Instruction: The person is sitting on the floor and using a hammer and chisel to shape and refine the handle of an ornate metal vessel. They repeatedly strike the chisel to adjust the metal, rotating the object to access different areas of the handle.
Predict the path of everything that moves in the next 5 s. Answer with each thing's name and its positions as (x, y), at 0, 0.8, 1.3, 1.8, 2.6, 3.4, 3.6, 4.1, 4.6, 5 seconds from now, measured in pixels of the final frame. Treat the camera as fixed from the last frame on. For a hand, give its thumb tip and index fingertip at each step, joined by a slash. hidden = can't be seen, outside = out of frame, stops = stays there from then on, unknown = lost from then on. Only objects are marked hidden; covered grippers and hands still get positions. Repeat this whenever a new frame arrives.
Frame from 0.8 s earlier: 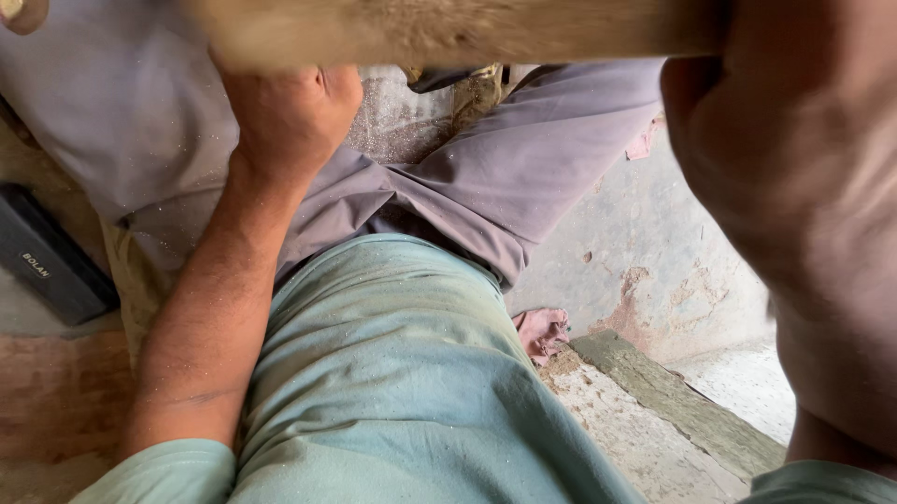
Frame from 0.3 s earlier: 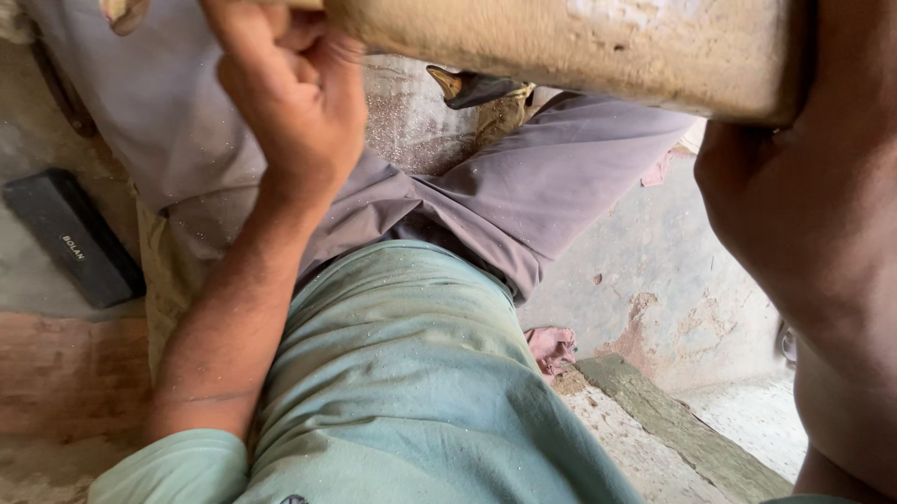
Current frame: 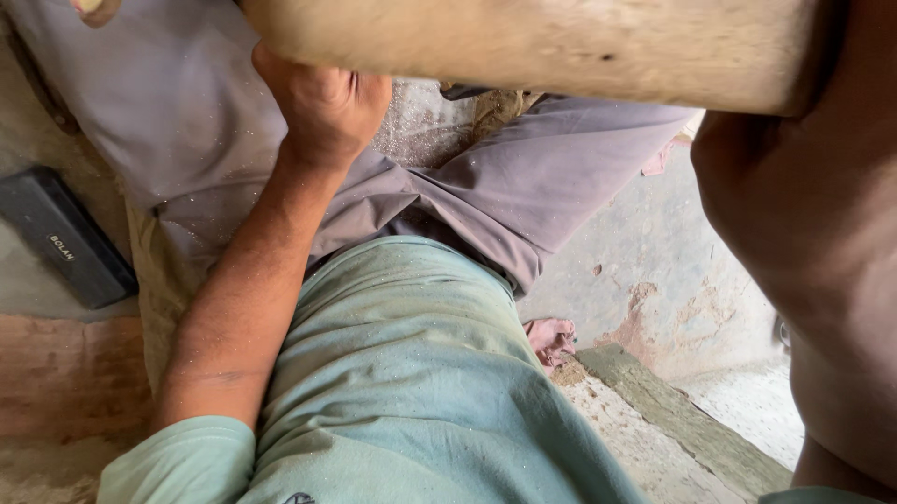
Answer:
flat wooden mallet: (561, 49) (512, 52) (420, 106) (457, 34) (223, 144) (345, 48) (342, 45) (312, 48) (320, 65) (215, 226)
left hand: (378, 8)/(369, 19) (384, 35)/outside (401, 33)/outside (408, 34)/outside (378, 42)/(371, 2) (363, 47)/(352, 31) (363, 43)/(349, 27) (365, 42)/(347, 33) (372, 43)/(348, 36) (381, 30)/(351, 23)
right hand: (758, 102)/(767, 42) (830, 47)/outside (814, 33)/outside outside outside outside outside outside outside outside

